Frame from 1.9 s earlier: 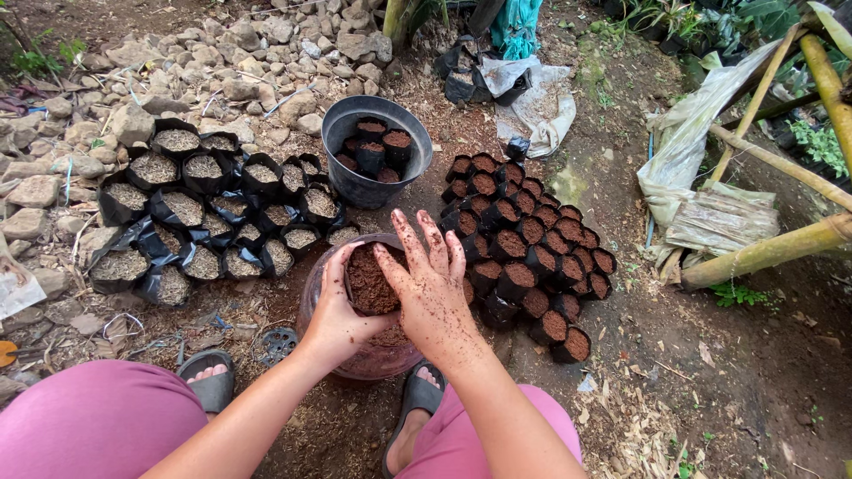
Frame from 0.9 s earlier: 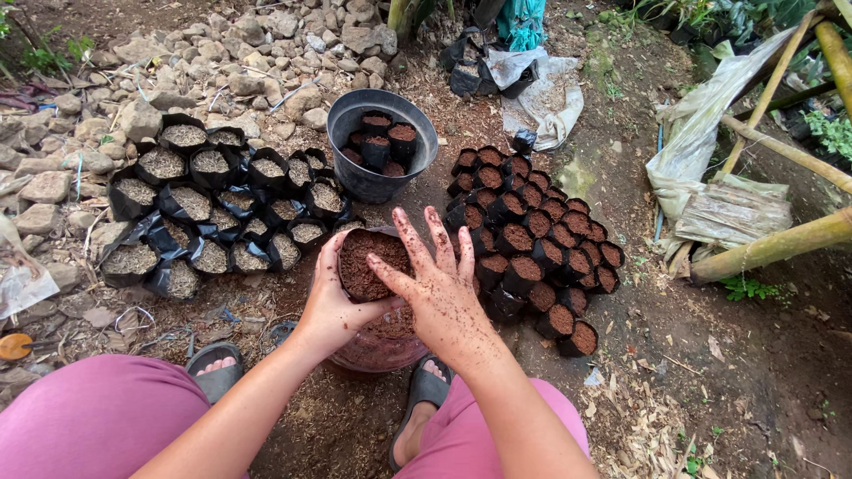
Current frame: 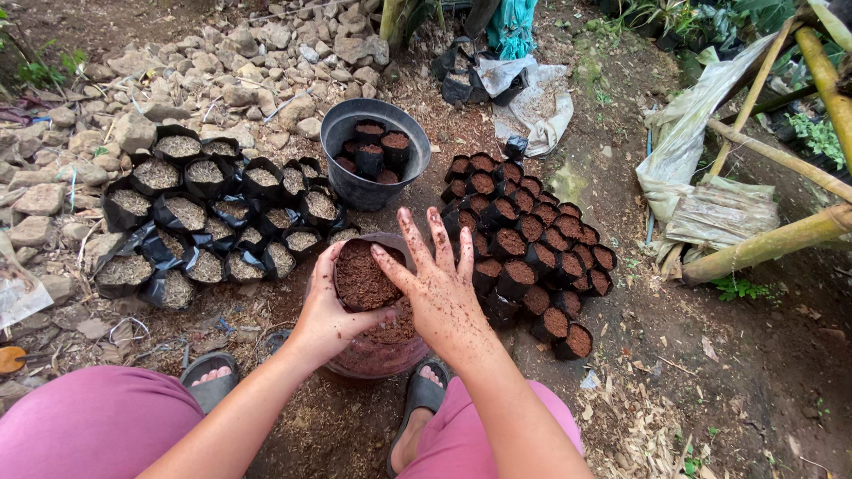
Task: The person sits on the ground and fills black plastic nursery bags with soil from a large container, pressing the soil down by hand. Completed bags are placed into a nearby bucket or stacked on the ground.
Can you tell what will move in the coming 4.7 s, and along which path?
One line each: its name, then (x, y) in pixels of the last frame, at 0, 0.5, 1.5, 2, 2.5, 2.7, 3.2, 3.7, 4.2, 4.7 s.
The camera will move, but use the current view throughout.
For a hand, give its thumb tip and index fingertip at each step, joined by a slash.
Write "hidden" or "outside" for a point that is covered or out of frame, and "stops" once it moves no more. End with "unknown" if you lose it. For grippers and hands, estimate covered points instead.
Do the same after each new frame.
right hand: (409, 296)/(374, 250) (391, 274)/(379, 265) (341, 316)/(334, 304) (344, 307)/(337, 295) (347, 304)/(341, 292) (347, 304)/(341, 292) (349, 318)/(342, 307) (392, 295)/(386, 283) (396, 267)/(383, 258) (404, 309)/(358, 283)

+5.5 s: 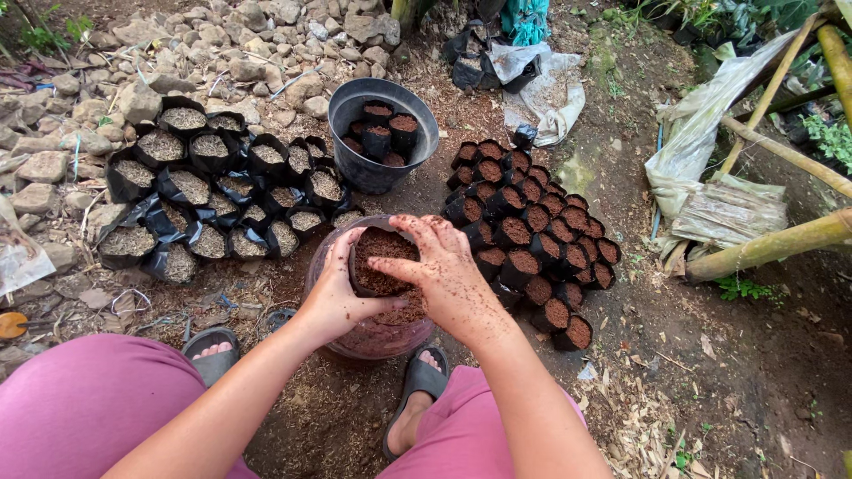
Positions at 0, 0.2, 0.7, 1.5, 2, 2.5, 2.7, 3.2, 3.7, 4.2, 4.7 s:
left hand: (403, 304)/(363, 226) (401, 302)/(361, 225) (401, 301)/(353, 224) (402, 297)/(349, 223) (401, 300)/(351, 223) (395, 302)/(358, 223) (397, 306)/(358, 225) (398, 310)/(361, 227) (394, 300)/(353, 223) (396, 298)/(345, 225) (403, 307)/(359, 230)
right hand: (416, 293)/(380, 266) (423, 287)/(390, 270) (437, 275)/(404, 262) (418, 279)/(404, 280) (399, 290)/(382, 286) (390, 294)/(362, 282) (396, 291)/(366, 275) (416, 273)/(374, 264) (417, 280)/(389, 269) (421, 270)/(395, 252) (415, 261)/(398, 239)

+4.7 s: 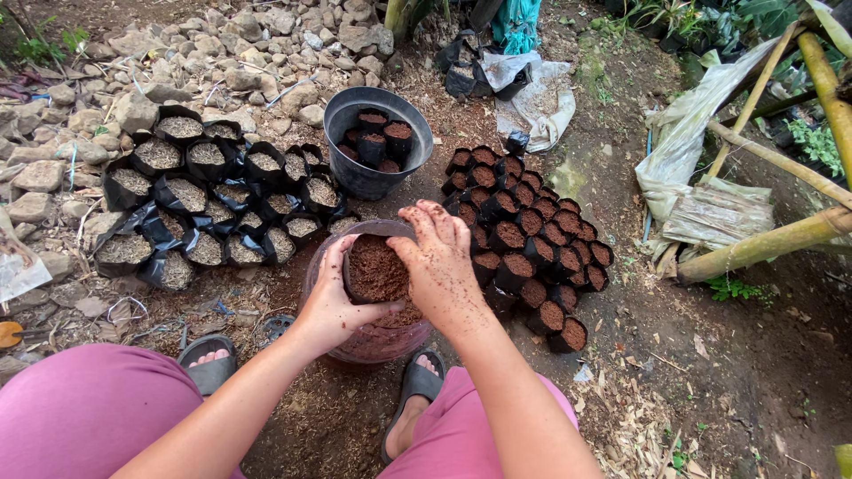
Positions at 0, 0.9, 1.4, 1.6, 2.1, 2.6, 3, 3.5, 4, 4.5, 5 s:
black plastic nursery bag of soil: (377, 270) (371, 270) (372, 273) (370, 266) (370, 264) (372, 267) (384, 266) (384, 287) (378, 268) stops
left hand: (399, 309)/(354, 233) (389, 307)/(350, 232) (390, 312)/(357, 233) (385, 305)/(350, 229) (386, 303)/(348, 229) (399, 307)/(345, 232) (395, 314)/(358, 231) (395, 334)/(375, 242) (398, 310)/(366, 237) (398, 306)/(360, 238) (397, 305)/(358, 233)
right hand: (410, 263)/(394, 241) (387, 291)/(367, 260) (381, 288)/(359, 255) (387, 298)/(361, 267) (407, 299)/(372, 286) (396, 249)/(399, 236) (410, 240)/(403, 237) (394, 254)/(384, 248) (443, 279)/(389, 244) (432, 281)/(401, 246) (430, 285)/(388, 250)

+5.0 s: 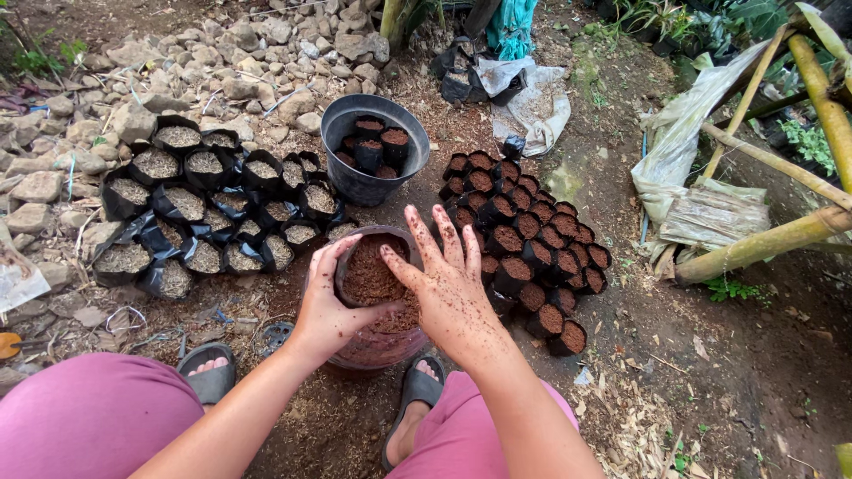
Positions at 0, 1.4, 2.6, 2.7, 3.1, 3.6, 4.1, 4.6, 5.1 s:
black plastic nursery bag of soil: (374, 271) (369, 261) (356, 258) (357, 260) (370, 268) stops
left hand: (395, 308)/(355, 237) (392, 303)/(351, 232) (375, 297)/(340, 229) (378, 298)/(342, 230) (394, 307)/(360, 240) stops
right hand: (427, 287)/(385, 254) (429, 254)/(417, 248) (387, 293)/(393, 272) (401, 271)/(397, 262) (382, 270)/(368, 258) (389, 258)/(386, 240) (406, 296)/(369, 260) (396, 296)/(361, 267) (388, 294)/(354, 274)

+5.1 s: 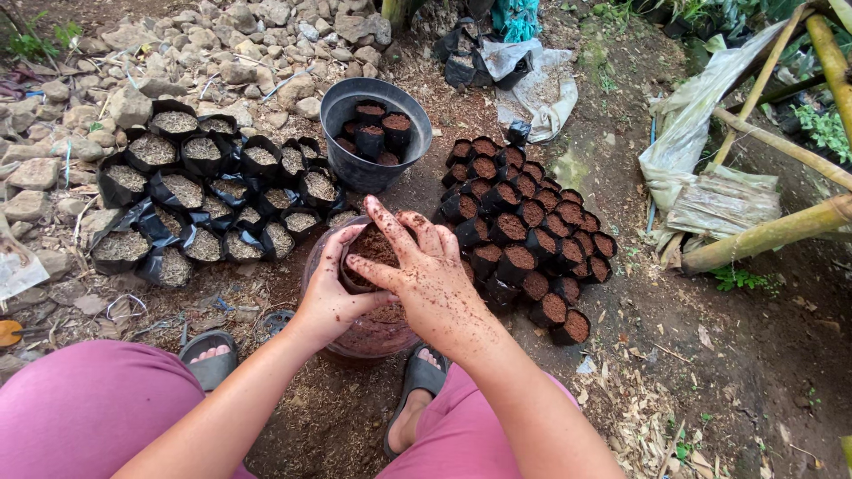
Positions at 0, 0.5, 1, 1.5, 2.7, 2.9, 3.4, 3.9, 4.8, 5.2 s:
right hand: (390, 286)/(355, 266) (422, 288)/(371, 250) (425, 294)/(372, 274) (420, 285)/(363, 267) (388, 297)/(350, 275) (405, 292)/(356, 267) (433, 264)/(384, 239) (436, 278)/(382, 260) (434, 282)/(399, 273) (417, 277)/(382, 252)

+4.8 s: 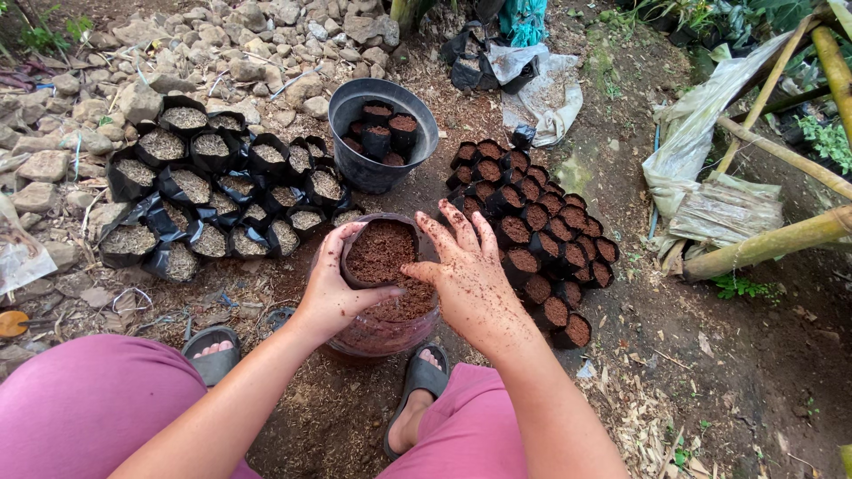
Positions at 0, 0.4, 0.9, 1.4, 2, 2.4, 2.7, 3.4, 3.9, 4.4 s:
black plastic nursery bag of soil: (379, 255) (381, 256) (380, 255) (377, 255) (368, 253) (385, 273) (384, 272) (368, 257) (371, 256) (378, 260)
left hand: (398, 293)/(363, 225) (401, 296)/(365, 227) (399, 294)/(363, 226) (399, 291)/(360, 226) (396, 286)/(349, 223) (398, 318)/(364, 229) (402, 321)/(371, 233) (397, 296)/(348, 222) (399, 295)/(344, 220) (337, 247)/(324, 229)
right hand: (440, 280)/(406, 270) (424, 275)/(389, 249) (437, 272)/(379, 242) (431, 272)/(388, 241) (392, 238)/(393, 239) (403, 235)/(395, 231) (409, 240)/(399, 231) (419, 285)/(397, 258) (394, 243)/(384, 229) (403, 237)/(386, 234)

